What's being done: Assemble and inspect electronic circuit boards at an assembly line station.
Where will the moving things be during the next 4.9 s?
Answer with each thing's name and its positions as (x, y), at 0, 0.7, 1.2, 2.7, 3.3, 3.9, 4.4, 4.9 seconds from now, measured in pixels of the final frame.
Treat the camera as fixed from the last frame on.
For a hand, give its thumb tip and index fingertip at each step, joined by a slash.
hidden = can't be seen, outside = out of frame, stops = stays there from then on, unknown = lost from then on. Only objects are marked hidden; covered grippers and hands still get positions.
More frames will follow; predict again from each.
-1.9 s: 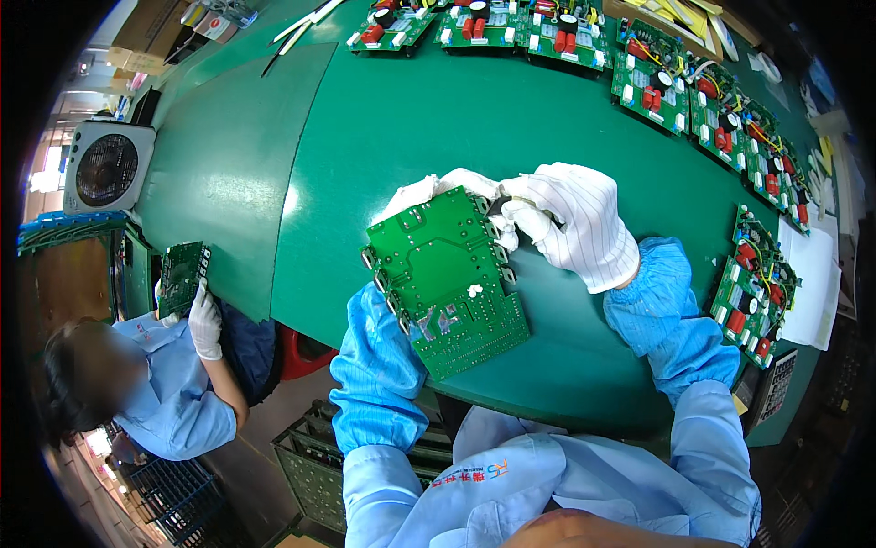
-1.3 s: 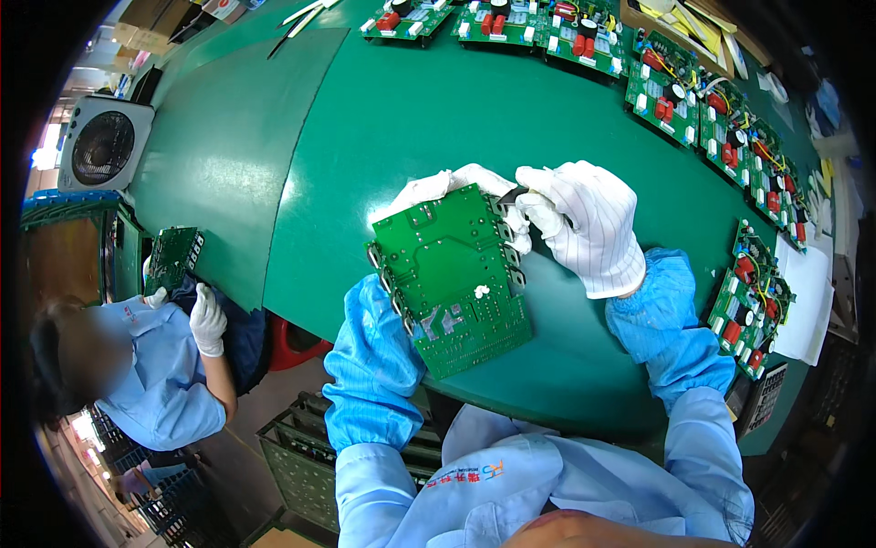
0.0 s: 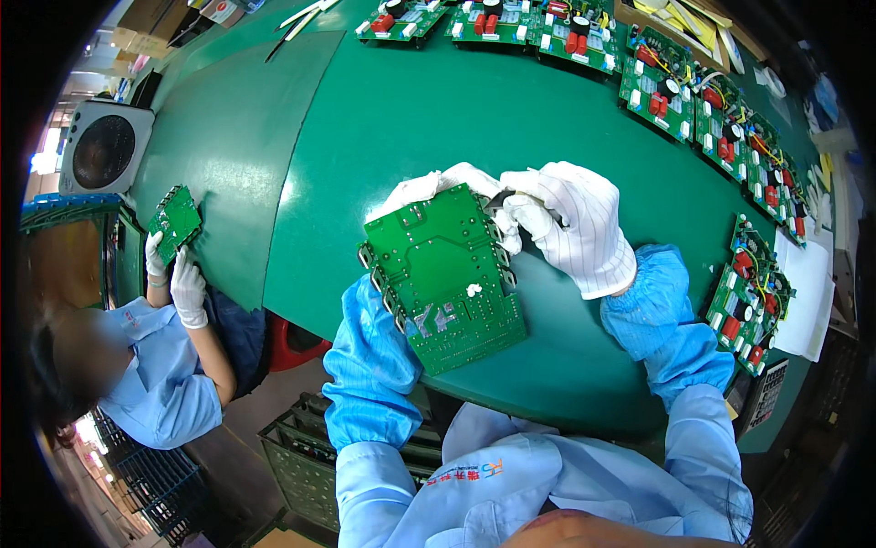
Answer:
green circuit board: (443, 281) (440, 282) (424, 253) (625, 423) (757, 370) (787, 345) (769, 338) (767, 328)
small blade tool with taped handle: (504, 197) (531, 185) (561, 202) (677, 402) hidden hidden (841, 388) (843, 382)
left hand: (422, 172)/(486, 189) (415, 171)/(485, 180) (340, 168)/(392, 134) (309, 219)/(274, 202) (369, 250)/(328, 219) (551, 302)/(564, 275) (625, 466)/(652, 449) (639, 468)/(670, 445)
right hand: (512, 205)/(515, 187) (530, 186)/(519, 175) (530, 179)/(506, 184) (644, 413)/(662, 375) (836, 389)/(832, 338) (840, 380)/(840, 346) (830, 379)/(834, 350) (832, 372)/(835, 345)

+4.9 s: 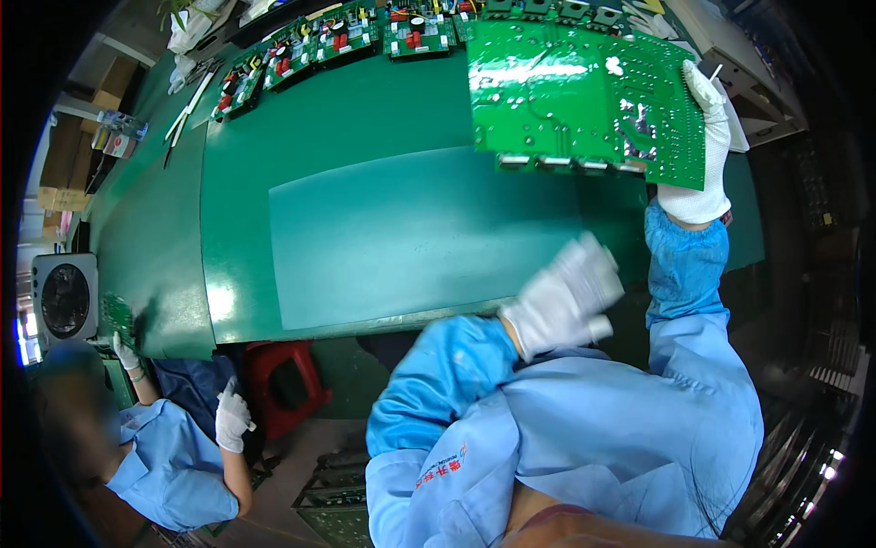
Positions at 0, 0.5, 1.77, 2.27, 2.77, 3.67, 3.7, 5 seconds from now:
green circuit board: (586, 101) (429, 222) (392, 239) stops
small blade tool with taped handle: (714, 74) (495, 120) (468, 189) (478, 190) (472, 197) stops
left hand: (605, 327)/(618, 285) (310, 252)/(354, 206) (297, 259)/(331, 209) (302, 253)/(336, 211) (302, 258)/(334, 214) stops
right hand: (692, 78)/(668, 58) (477, 133)/(444, 134) (446, 173)/(435, 174) (453, 175)/(446, 186) (444, 176)/(457, 193) (445, 182)/(444, 190) (446, 182)/(442, 188) (443, 178)/(429, 186)

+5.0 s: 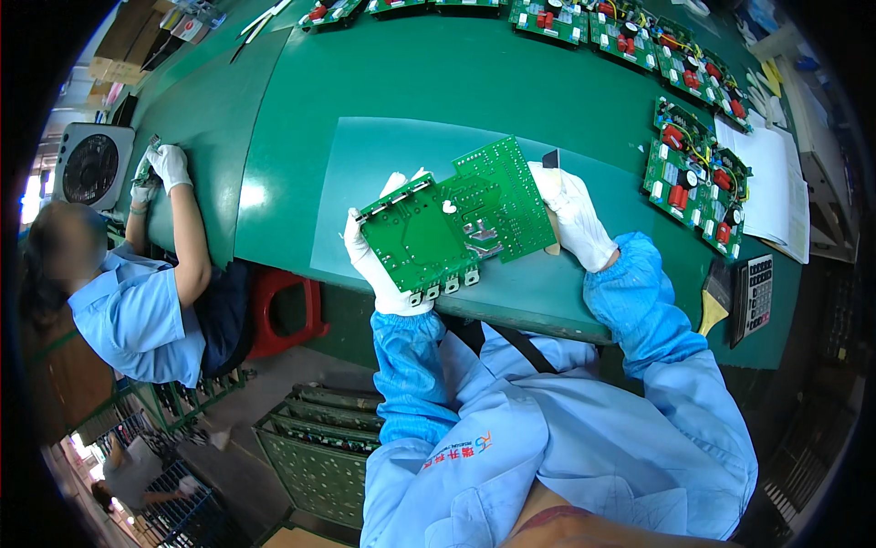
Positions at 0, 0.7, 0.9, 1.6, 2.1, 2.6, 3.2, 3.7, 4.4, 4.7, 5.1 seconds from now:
green circuit board: (457, 221) (437, 212) (427, 213) (499, 240) (498, 218) (469, 214) (531, 232) (509, 201) stops
small blade tool with taped handle: (552, 205) (537, 226) (540, 224) (574, 179) (593, 183) (585, 210) (613, 157) (608, 162) (583, 179) stops
left hand: (349, 212)/(397, 175) (328, 241)/(361, 189) (316, 258)/(346, 192) (364, 220)/(424, 193) (413, 221)/(451, 187) (388, 234)/(424, 192) (462, 302)/(488, 266) (414, 251)/(379, 214) (466, 210)/(428, 171) (454, 205)/(426, 168) (470, 215)/(458, 191)
right hand: (533, 176)/(512, 175) (532, 167)/(492, 182) (535, 168)/(488, 187) (565, 191)/(522, 192) (587, 140)/(549, 145) (561, 167)/(556, 208) (608, 170)/(556, 138) (591, 162)/(554, 134) (562, 179)/(535, 152) (563, 183)/(536, 154) (562, 177)/(541, 135)

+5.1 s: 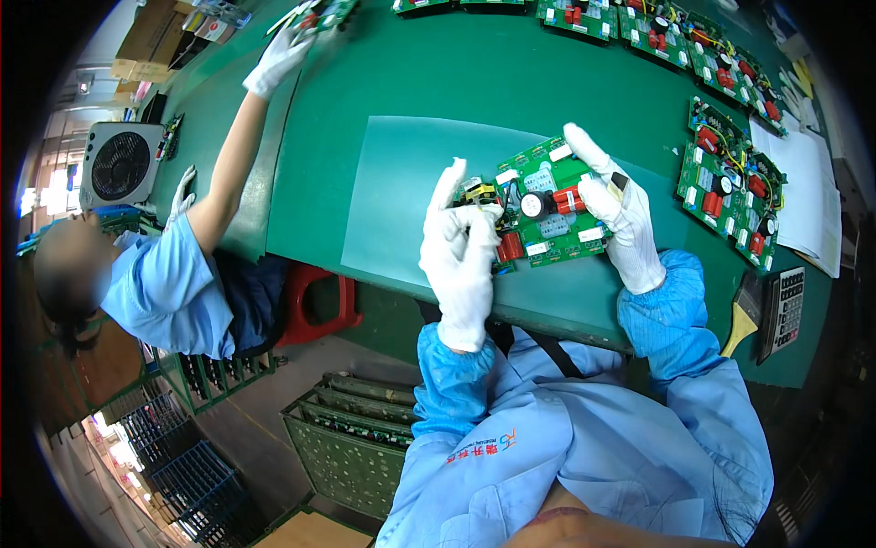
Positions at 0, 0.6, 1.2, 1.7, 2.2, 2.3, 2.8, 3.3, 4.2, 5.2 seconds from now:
green circuit board: (534, 207) (535, 204) (520, 208) (511, 215) (512, 219) (512, 219) (512, 219) (512, 214) (300, 143) (273, 136)
small blade tool with taped handle: (617, 185) (614, 176) (629, 168) (617, 162) (615, 157) (614, 156) (614, 156) (602, 155) hidden (552, 228)
left hand: (496, 221)/(485, 195) (506, 226)/(517, 219) (407, 228)/(447, 191) (428, 235)/(444, 208) (418, 235)/(445, 213) (419, 234)/(445, 214) (421, 233)/(445, 209) (411, 235)/(452, 200) (287, 152)/(288, 122) (496, 143)/(497, 110)
right hand: (589, 183)/(570, 138) (591, 180)/(568, 136) (609, 171)/(575, 132) (596, 171)/(567, 133) (598, 160)/(562, 136) (597, 162)/(561, 138) (596, 159)/(561, 137) (591, 164)/(563, 139) (506, 222)/(489, 186) (532, 205)/(492, 198)

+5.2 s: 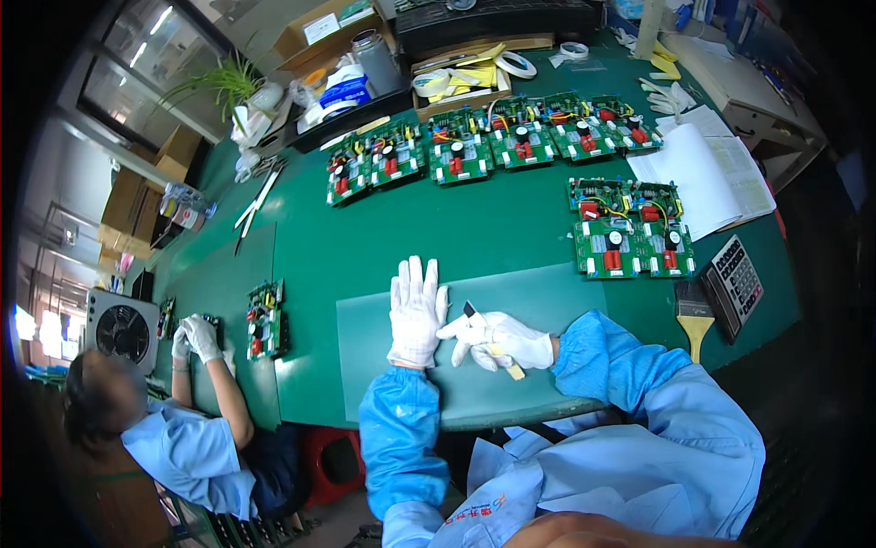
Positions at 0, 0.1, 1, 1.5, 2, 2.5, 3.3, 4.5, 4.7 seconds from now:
small blade tool with taped handle: (493, 341) (499, 339) (597, 215) (566, 237) (507, 264) (491, 277) hidden hidden (493, 253)
green circuit board: (604, 227) (604, 227) (605, 225) (580, 260) (515, 300) (461, 335) (495, 306) (468, 352) (468, 352)
green circuit board: (662, 229) (662, 229) (667, 224) (643, 239) (572, 276) (499, 310) (538, 271) (521, 313) (513, 325)
left hand: (438, 291)/(431, 266) (442, 288)/(432, 264) (441, 284)/(434, 267) (415, 281)/(411, 264) (408, 279)/(409, 262) (412, 284)/(416, 265) (467, 249)/(451, 264) (447, 283)/(441, 284) (444, 294)/(437, 292)
right hand: (469, 331)/(444, 335) (470, 330)/(450, 332) (599, 202)/(594, 190) (572, 226)/(575, 235) (508, 244)/(513, 264) (483, 270)/(472, 257) (479, 218)/(482, 215) (468, 254)/(462, 255) (465, 261)/(459, 263)

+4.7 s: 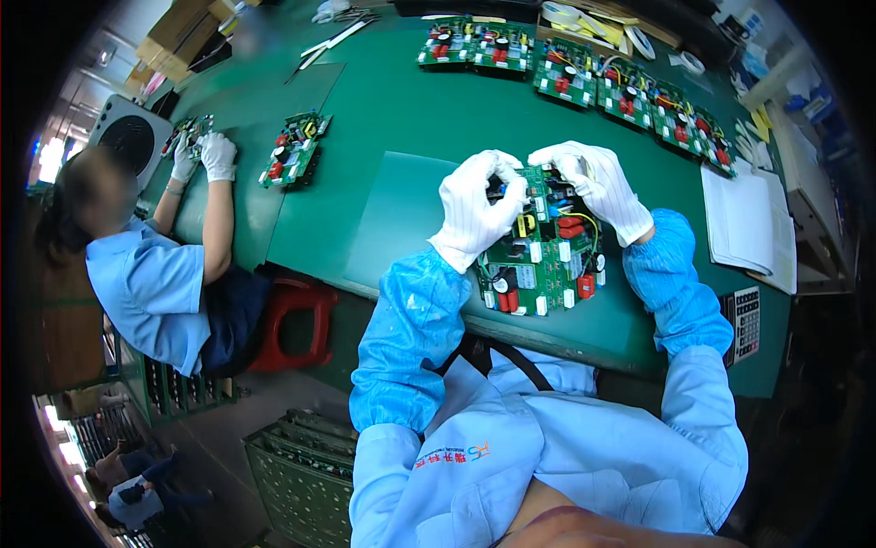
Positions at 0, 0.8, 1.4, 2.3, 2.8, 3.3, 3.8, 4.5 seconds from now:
small blade tool with taped handle: (582, 166) (593, 150) (574, 209) (552, 235) (554, 234) (578, 219) (554, 248) (575, 240)
green circuit board: (509, 251) (514, 233) (509, 250) (517, 250) (513, 250) (515, 250) (511, 247) (506, 249)
green circuit board: (571, 241) (605, 224) (635, 174) stops
left hand: (516, 180)/(508, 176) (493, 149)/(476, 165) (437, 245)/(427, 221) (485, 217)/(484, 208) (473, 231)/(484, 252) (474, 238)/(484, 236) (516, 254)/(511, 256) (511, 252)/(508, 254)
right hand: (554, 158)/(542, 160) (580, 148)/(578, 139) (556, 206)/(551, 194) (535, 234)/(533, 204) (540, 228)/(535, 202) (557, 209)/(552, 186) (531, 250)/(532, 238) (547, 233)/(527, 216)

